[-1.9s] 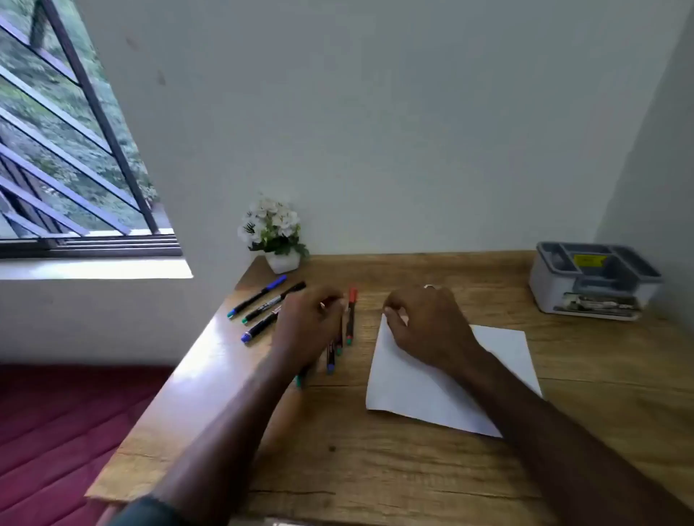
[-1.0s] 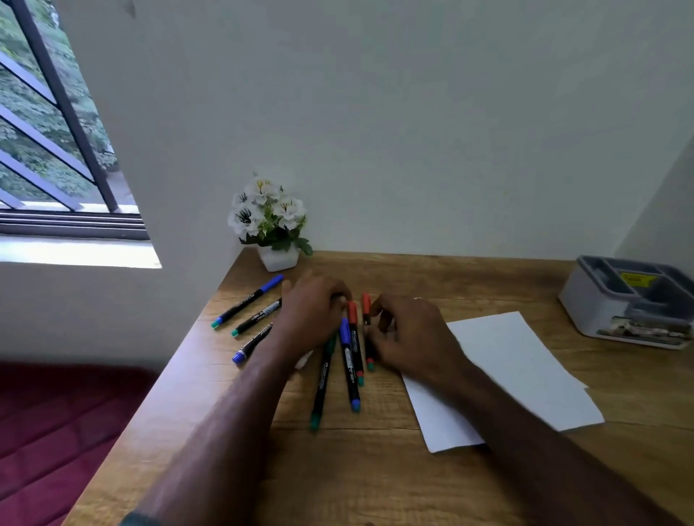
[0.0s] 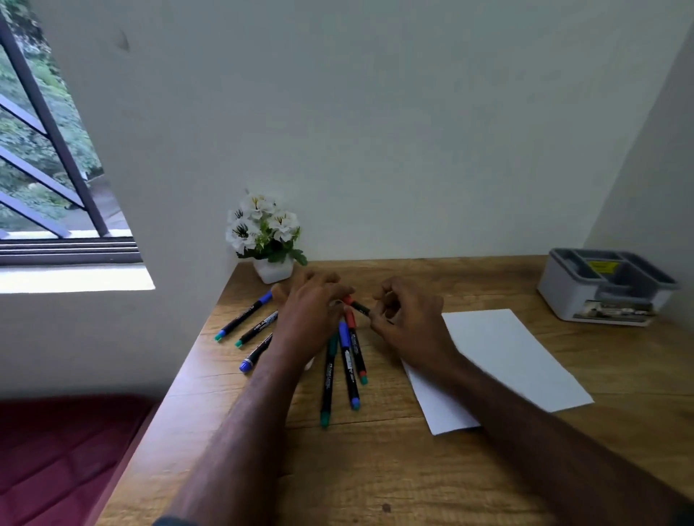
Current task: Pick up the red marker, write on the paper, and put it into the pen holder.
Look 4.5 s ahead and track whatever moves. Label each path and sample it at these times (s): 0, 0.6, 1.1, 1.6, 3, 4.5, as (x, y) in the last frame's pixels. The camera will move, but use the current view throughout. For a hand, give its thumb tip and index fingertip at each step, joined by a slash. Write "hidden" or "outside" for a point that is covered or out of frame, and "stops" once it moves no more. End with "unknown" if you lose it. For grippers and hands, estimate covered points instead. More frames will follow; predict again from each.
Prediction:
red marker: (362, 309) (391, 280) (413, 274) (461, 279) (462, 314) (449, 329)
left hand: (344, 299)/(353, 284) (364, 293)/(374, 297) (386, 298)/(386, 320) (374, 301)/(380, 306) (422, 346)/(414, 334) (401, 335)/(371, 324)
right hand: (371, 311)/(372, 297) (393, 272)/(382, 276) (410, 261)/(390, 280) (436, 272)/(453, 284) (431, 296)/(424, 306) (410, 336)/(415, 345)

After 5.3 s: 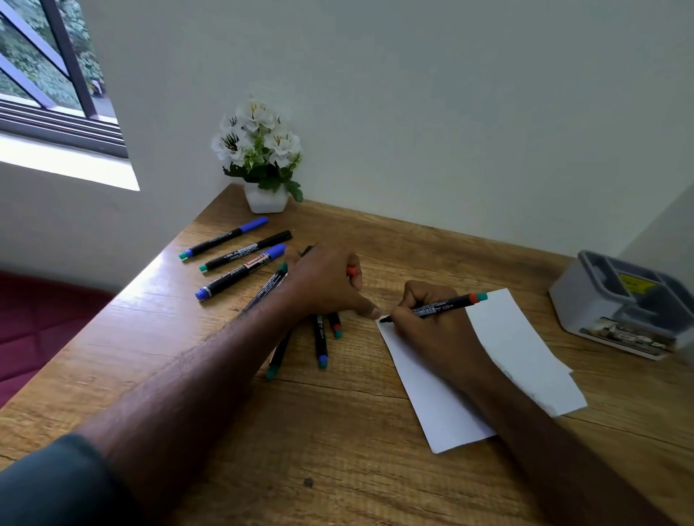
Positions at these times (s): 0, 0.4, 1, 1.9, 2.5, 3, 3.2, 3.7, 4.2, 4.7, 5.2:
red marker: (436, 308) (439, 306) (436, 307) (441, 306) (445, 305) (445, 304) (444, 303) (446, 302) (456, 305) stops
left hand: (381, 308)/(357, 285) (382, 307)/(358, 284) (382, 307)/(358, 284) (381, 309)/(358, 287) (379, 307)/(356, 285) (379, 307)/(356, 286) (379, 306)/(357, 286) (381, 309)/(360, 287) (383, 307)/(369, 283) (390, 311)/(375, 279) (388, 308)/(390, 296)
right hand: (388, 308)/(405, 322) (393, 307)/(409, 322) (393, 306)/(410, 322) (397, 303)/(413, 318) (401, 300)/(418, 316) (403, 300)/(420, 315) (402, 299)/(421, 314) (401, 298)/(416, 313) (407, 304)/(420, 313) (406, 307)/(421, 319) (410, 304)/(427, 317)

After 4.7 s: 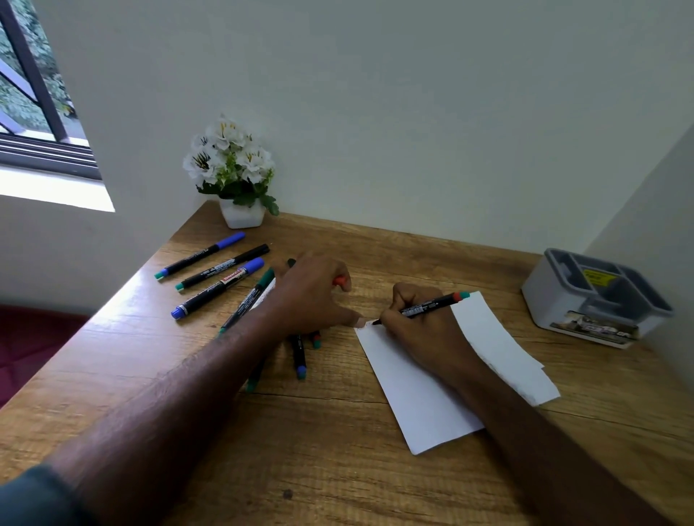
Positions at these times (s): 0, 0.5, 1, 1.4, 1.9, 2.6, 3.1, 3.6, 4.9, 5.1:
red marker: (423, 308) (427, 308) (423, 307) (422, 306) (437, 301) (439, 300) (426, 296) (449, 259) (624, 267) (618, 271)
left hand: (367, 317)/(352, 288) (365, 315)/(367, 303) (366, 317)/(365, 302) (365, 318)/(364, 303) (359, 314)/(358, 301) (374, 289)/(381, 281) (387, 297)/(391, 297) (398, 289)/(397, 271) (517, 278)/(514, 280) (483, 270)/(481, 276)
right hand: (382, 313)/(397, 324) (386, 310)/(402, 321) (384, 310)/(398, 322) (383, 309)/(400, 321) (395, 302)/(405, 314) (404, 292)/(403, 297) (393, 295)/(394, 299) (437, 267)/(425, 261) (602, 274)/(607, 249) (549, 256)/(553, 242)

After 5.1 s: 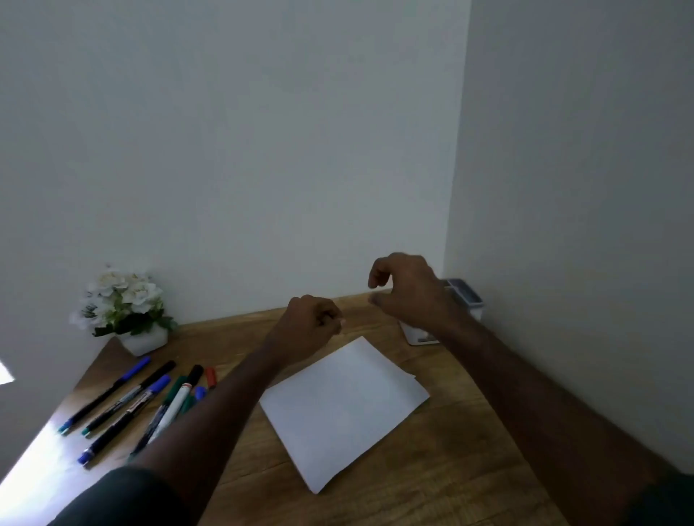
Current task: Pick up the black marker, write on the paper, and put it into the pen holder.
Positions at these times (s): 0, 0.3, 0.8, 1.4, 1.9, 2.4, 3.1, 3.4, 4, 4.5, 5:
red marker: (211, 380) (211, 380) (180, 399) (251, 348) (276, 343) (271, 349) (283, 341) (302, 347) (302, 377) (300, 370) (296, 372)
left hand: (340, 321)/(341, 326) (236, 373)/(235, 378) (180, 402)/(191, 398) (256, 352)/(261, 340) (271, 365)/(287, 355) (263, 365)/(276, 359) (241, 375)/(265, 359) (264, 386)/(270, 375) (271, 388)/(275, 367) (272, 389)/(271, 373) (269, 390)/(274, 368)
right hand: (372, 298)/(370, 288) (260, 374)/(261, 368) (207, 398)/(221, 399) (283, 339)/(283, 339) (282, 334)/(295, 353) (275, 341)/(290, 357) (297, 327)/(322, 340) (311, 335)/(299, 337) (298, 381)/(292, 387) (295, 380)/(298, 389) (291, 380)/(296, 390)

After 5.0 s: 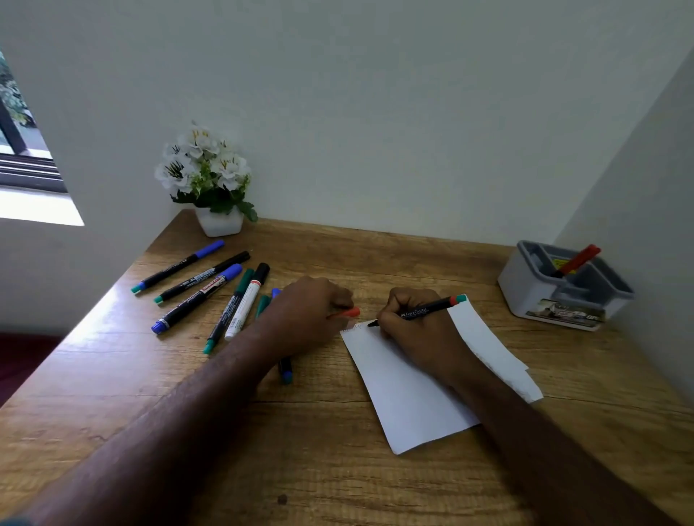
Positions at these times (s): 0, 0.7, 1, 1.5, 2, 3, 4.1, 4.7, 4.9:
red marker: (420, 311) (417, 310) (420, 309) (421, 309) (420, 309) (424, 307) (431, 305) stops
right hand: (380, 313)/(385, 326) (377, 313)/(384, 326) (379, 314)/(386, 327) (380, 311)/(388, 325) (381, 311)/(391, 324) (384, 308)/(394, 323) (394, 309)/(402, 321) stops

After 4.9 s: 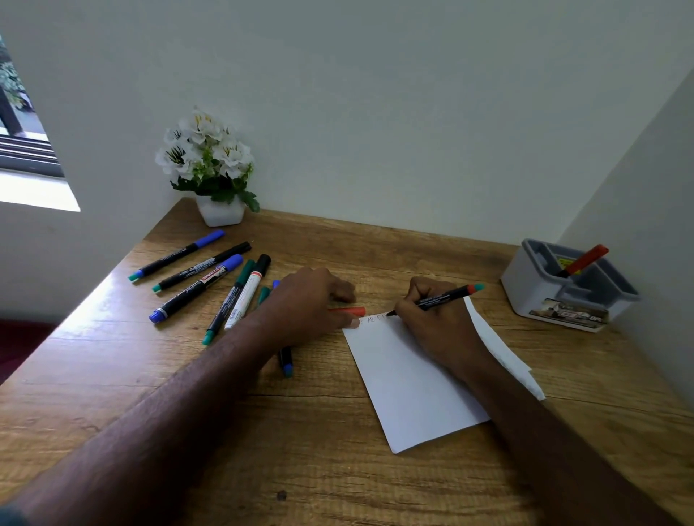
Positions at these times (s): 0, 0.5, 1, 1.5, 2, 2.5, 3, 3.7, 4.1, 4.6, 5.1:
red marker: (437, 300) (437, 301) (437, 302) (436, 301) (450, 298) (450, 298) (431, 299) (457, 249) (603, 203) (602, 261) (624, 266)
left hand: (359, 317)/(358, 289) (359, 318)/(358, 289) (359, 318)/(358, 289) (359, 317)/(358, 289) (359, 318)/(359, 293) (367, 289)/(378, 282) (376, 291)/(388, 291) (406, 282)/(417, 285) (498, 262)/(470, 289) (513, 279)/(482, 297) (435, 279)/(418, 291)
right hand: (399, 302)/(410, 316) (399, 303)/(411, 314) (398, 304)/(410, 319) (398, 302)/(410, 315) (408, 297)/(415, 309) (413, 288)/(408, 294) (391, 293)/(398, 297) (416, 270)/(407, 263) (600, 222)/(593, 214) (579, 252)/(577, 238) (482, 263)/(474, 258)

